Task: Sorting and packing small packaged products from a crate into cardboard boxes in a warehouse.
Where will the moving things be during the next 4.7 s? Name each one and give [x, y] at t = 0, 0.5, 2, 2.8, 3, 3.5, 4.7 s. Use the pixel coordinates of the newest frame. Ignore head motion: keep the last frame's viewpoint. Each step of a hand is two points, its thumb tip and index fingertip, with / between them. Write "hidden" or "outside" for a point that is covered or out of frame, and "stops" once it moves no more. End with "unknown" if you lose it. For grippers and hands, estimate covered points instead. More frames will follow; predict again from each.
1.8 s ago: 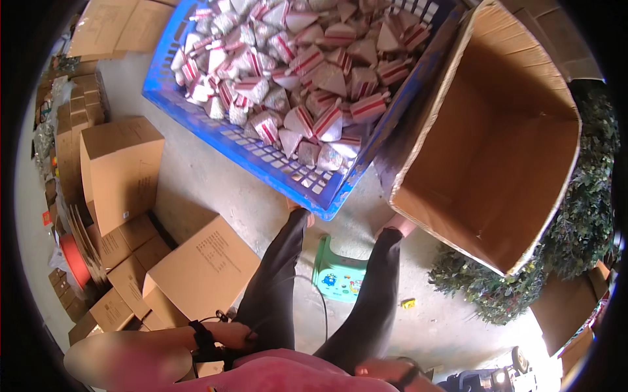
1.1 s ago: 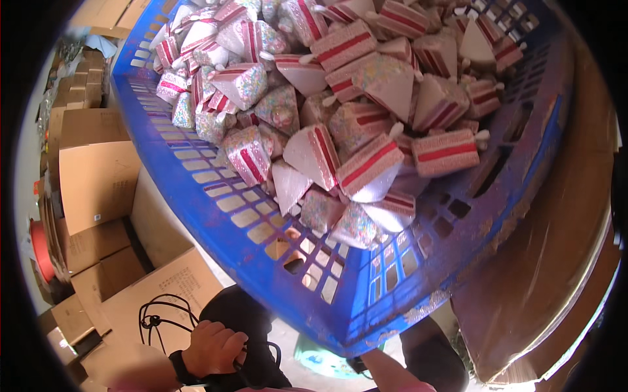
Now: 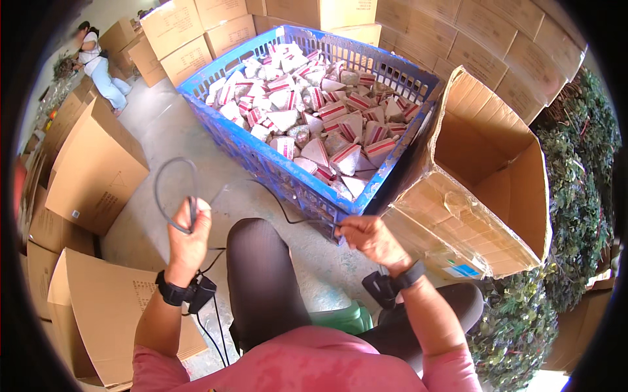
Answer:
black cable: [211, 191] [182, 289] [322, 284] [333, 283] stops
red-striped cake slice ornament: [345, 159] [345, 159] [345, 159] [343, 160] [342, 158] [394, 179] [459, 188]
left hand: [205, 210]/[205, 214] [128, 233]/[121, 216] [302, 254]/[306, 240] [339, 159]/[332, 156] [337, 167]/[328, 156] [377, 186]/[401, 150] [459, 200]/[494, 163]
right hand: [343, 231]/[338, 234] [301, 333]/[303, 329] [366, 265]/[365, 262] [372, 269]/[373, 267] [382, 264]/[380, 260] [426, 212]/[417, 215] [459, 267]/[446, 271]

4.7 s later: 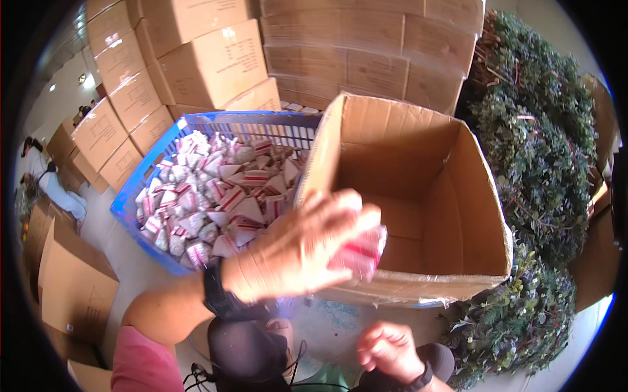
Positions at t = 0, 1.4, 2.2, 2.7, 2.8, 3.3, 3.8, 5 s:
black cable: [297, 361] hidden [538, 374] hidden hidden hidden hidden hidden
red-striped cake slice ornament: [359, 251] [487, 173] hidden hidden hidden hidden hidden hidden
left hand: [346, 278]/[375, 221] outside unknown
right hand: [371, 345]/[363, 348] outside unknown

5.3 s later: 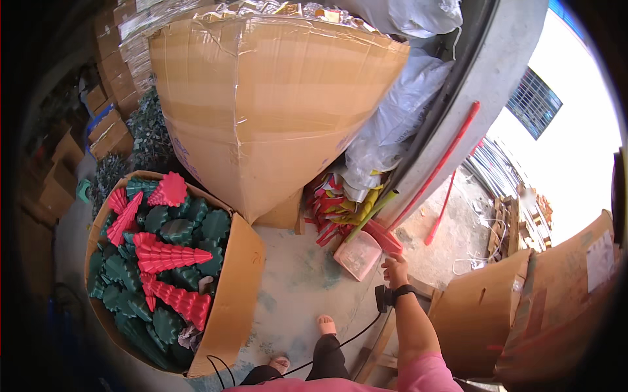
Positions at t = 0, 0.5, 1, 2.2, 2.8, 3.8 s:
pink dustpan with long green handle: [357, 255] [357, 251] [297, 306] [111, 377] [65, 292] [41, 211]
black cable: [222, 370] [273, 385] outside outside [91, 354] [52, 260]
left hand: [227, 390]/[226, 388] outside outside outside [91, 360]/[97, 364] [52, 266]/[54, 271]
right hand: [382, 259]/[383, 253] [377, 204]/[378, 208] [291, 344]/[291, 339] [88, 375]/[87, 372] [47, 273]/[45, 270] [38, 192]/[38, 189]

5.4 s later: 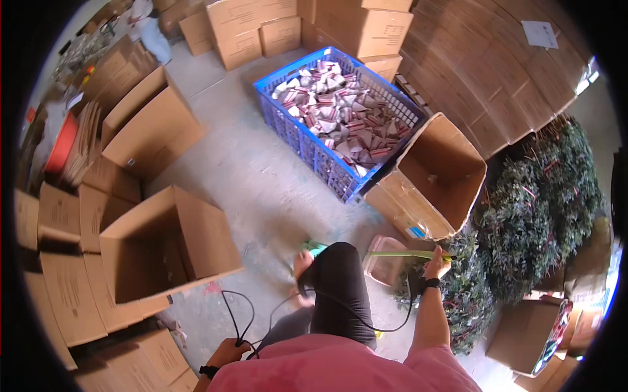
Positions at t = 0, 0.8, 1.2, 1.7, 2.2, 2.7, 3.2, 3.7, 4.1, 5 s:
pink dustpan with long green handle: [386, 261] [385, 244] [385, 244] [385, 244] [385, 244] [385, 244] [385, 244] [385, 244] [384, 250] [376, 251]
small green plastic stool: [315, 249] [315, 249] [315, 249] [315, 249] [315, 249] [332, 285] [306, 235] [304, 218] stops
black cable: [238, 314] [238, 214] [243, 211] [236, 186] [236, 135] [284, 136] [284, 142] [298, 147] [303, 127] [362, 165]
left hand: [249, 347]/[247, 352] [249, 218]/[245, 226] [244, 213]/[243, 214] [228, 167]/[224, 165] [260, 133]/[254, 135] [302, 149]/[298, 152] [299, 156]/[297, 161] [312, 165]/[307, 169] [311, 156]/[304, 161] [364, 201]/[362, 200]
right hand: [439, 246]/[436, 250] [373, 231]/[371, 232] [319, 266]/[328, 286] [282, 275]/[276, 278] [317, 281]/[314, 284] [312, 262]/[316, 260] [334, 250]/[335, 248] [350, 251]/[349, 247] [365, 259]/[366, 261] [357, 282]/[359, 283]

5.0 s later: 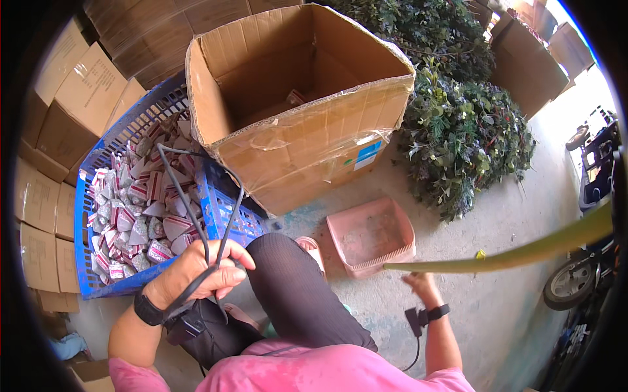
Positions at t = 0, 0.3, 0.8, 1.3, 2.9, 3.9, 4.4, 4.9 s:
pink dustpan with long green handle: [371, 237] [369, 240] [369, 240] [369, 240] hidden [174, 318] [173, 324] [172, 318]
black cable: [201, 211] [164, 228] [204, 280] [237, 295] [251, 309] stops
red-striped cake slice ornament: hidden hidden [197, 199] [197, 199] hidden [190, 224] [167, 202] [114, 214]
left hand: [246, 273]/[249, 267] [187, 271]/[195, 269] [240, 331]/[240, 338] [249, 349]/[249, 330] unknown
right hand: [404, 278]/[407, 275] [369, 257]/[364, 255] [361, 218]/[362, 219] [410, 260]/[413, 250] unknown

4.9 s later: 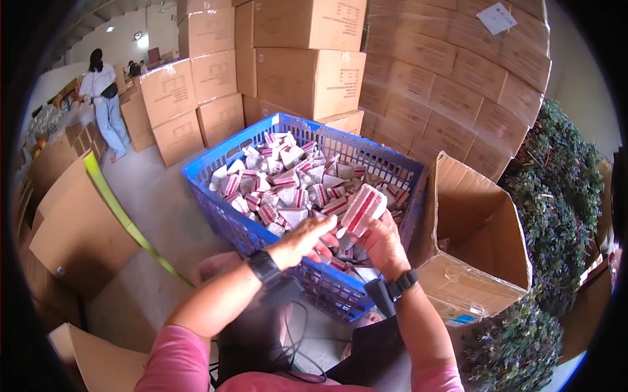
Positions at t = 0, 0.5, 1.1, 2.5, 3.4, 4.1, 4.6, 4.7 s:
red-striped cake slice ornament: [362, 211] [378, 207] [382, 207] hidden hidden hidden hidden hidden
red-striped cake slice ornament: hidden [368, 266] [368, 266] [362, 270] [348, 220] hidden hidden hidden
red-striped cake slice ornament: hidden [354, 285] [354, 285] [354, 285] [354, 285] [353, 281] [359, 236] [359, 226]
left hand: [333, 221]/[334, 234] [360, 221]/[357, 235] [365, 219]/[363, 232] [342, 220]/[340, 224] [341, 202]/[339, 223] [344, 210]/[348, 215] [340, 219]/[332, 229] [344, 222]/[333, 232]
right hand: [373, 217]/[367, 200] [373, 215]/[386, 194] [375, 216]/[396, 192] [366, 270]/[366, 267] [349, 242]/[356, 214] [359, 283]/[359, 274] [369, 250]/[375, 233] [369, 243]/[376, 223]

